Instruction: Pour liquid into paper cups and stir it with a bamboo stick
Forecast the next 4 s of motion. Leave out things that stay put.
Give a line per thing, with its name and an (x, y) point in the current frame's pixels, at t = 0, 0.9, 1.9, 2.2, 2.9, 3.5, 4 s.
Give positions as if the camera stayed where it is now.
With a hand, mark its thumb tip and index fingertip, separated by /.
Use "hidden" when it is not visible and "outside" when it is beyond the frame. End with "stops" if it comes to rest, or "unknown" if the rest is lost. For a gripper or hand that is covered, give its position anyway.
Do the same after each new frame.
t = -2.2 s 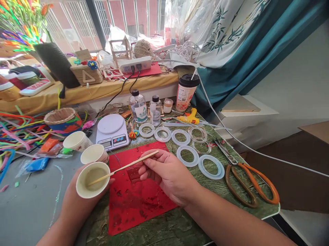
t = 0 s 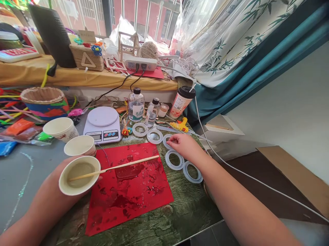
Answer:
white paper cup with liquid: (80, 176) hidden (90, 175) (87, 175) (80, 173) stops
bamboo stick: (114, 167) hidden (136, 165) (141, 161) (208, 144) (206, 144) hidden
right hand: (167, 142)/(169, 146) (158, 156)/(158, 153) (156, 151)/(152, 163) (163, 145)/(160, 158) (220, 136)/(220, 144) (219, 135)/(218, 143) unknown

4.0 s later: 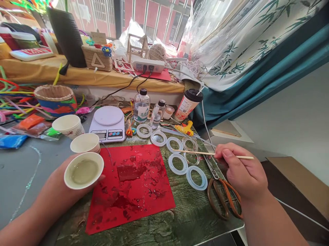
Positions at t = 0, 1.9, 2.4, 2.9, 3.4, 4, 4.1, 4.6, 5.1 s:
white paper cup with liquid: (84, 172) (82, 172) (82, 174) stops
bamboo stick: hidden (197, 134) (189, 131) (188, 132) (187, 133) (187, 133) (188, 133) (201, 138) (207, 137)
left hand: (100, 171)/(93, 158) (100, 170)/(96, 152) (98, 173)/(92, 157) (98, 174)/(92, 157) (98, 174)/(92, 158) (96, 177)/(88, 161) (95, 177)/(89, 161) (97, 176)/(91, 160) unknown

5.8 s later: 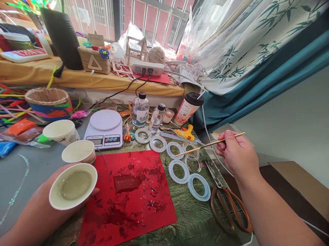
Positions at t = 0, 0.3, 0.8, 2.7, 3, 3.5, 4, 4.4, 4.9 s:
white paper cup with liquid: (73, 187) (73, 187) (73, 187) hidden (73, 187) (73, 188) (71, 190) (71, 191) (62, 201)
bamboo stick: (209, 144) (207, 144) (197, 134) (215, 154) (209, 150) (204, 139) (195, 135) (193, 138) (192, 138)
right hand: (221, 127)/(220, 139) (218, 127)/(217, 138) (202, 116)/(201, 128) (226, 147)/(216, 151) (207, 146)/(200, 150) (211, 126)/(205, 135) (199, 118)/(198, 128) (196, 124)/(194, 127) (195, 123)/(193, 125)

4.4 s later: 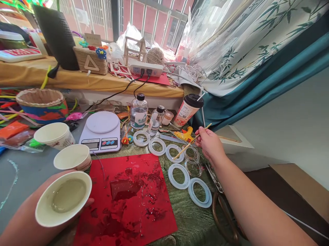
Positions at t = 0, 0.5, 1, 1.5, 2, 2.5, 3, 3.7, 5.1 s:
white paper cup with liquid: (64, 199) (54, 210) (127, 177) (166, 157) (169, 155) (167, 154) (165, 154) (167, 153) (167, 151)
bamboo stick: (193, 141) (192, 141) (195, 139) (199, 138) stops
left hand: (84, 196)/(81, 172) (80, 201)/(75, 178) (141, 212)/(143, 173) (178, 178)/(172, 161) (182, 174)/(175, 157) (180, 172)/(173, 156) (177, 172)/(171, 155) (179, 171)/(172, 155) (178, 169)/(173, 153)
right hand: (196, 126)/(194, 130) (195, 126)/(193, 127) (203, 120)/(199, 131) (206, 121)/(202, 131) (206, 121)/(202, 131) (208, 121)/(203, 131) (206, 122)/(203, 131) (207, 122)/(204, 132) (208, 125)/(205, 135)

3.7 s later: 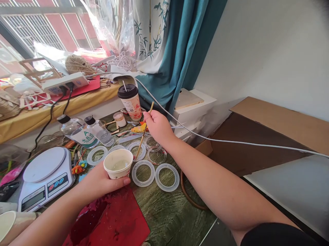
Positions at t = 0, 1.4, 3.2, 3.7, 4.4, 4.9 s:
white paper cup with liquid: (118, 164) (117, 162) hidden hidden (94, 187) (97, 182)

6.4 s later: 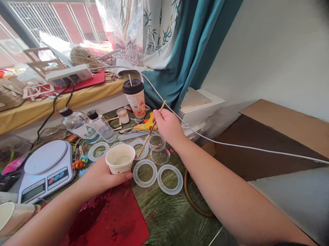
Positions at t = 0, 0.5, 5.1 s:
right hand: (152, 109)/(153, 120) (153, 109)/(154, 121) (159, 109)/(166, 120)

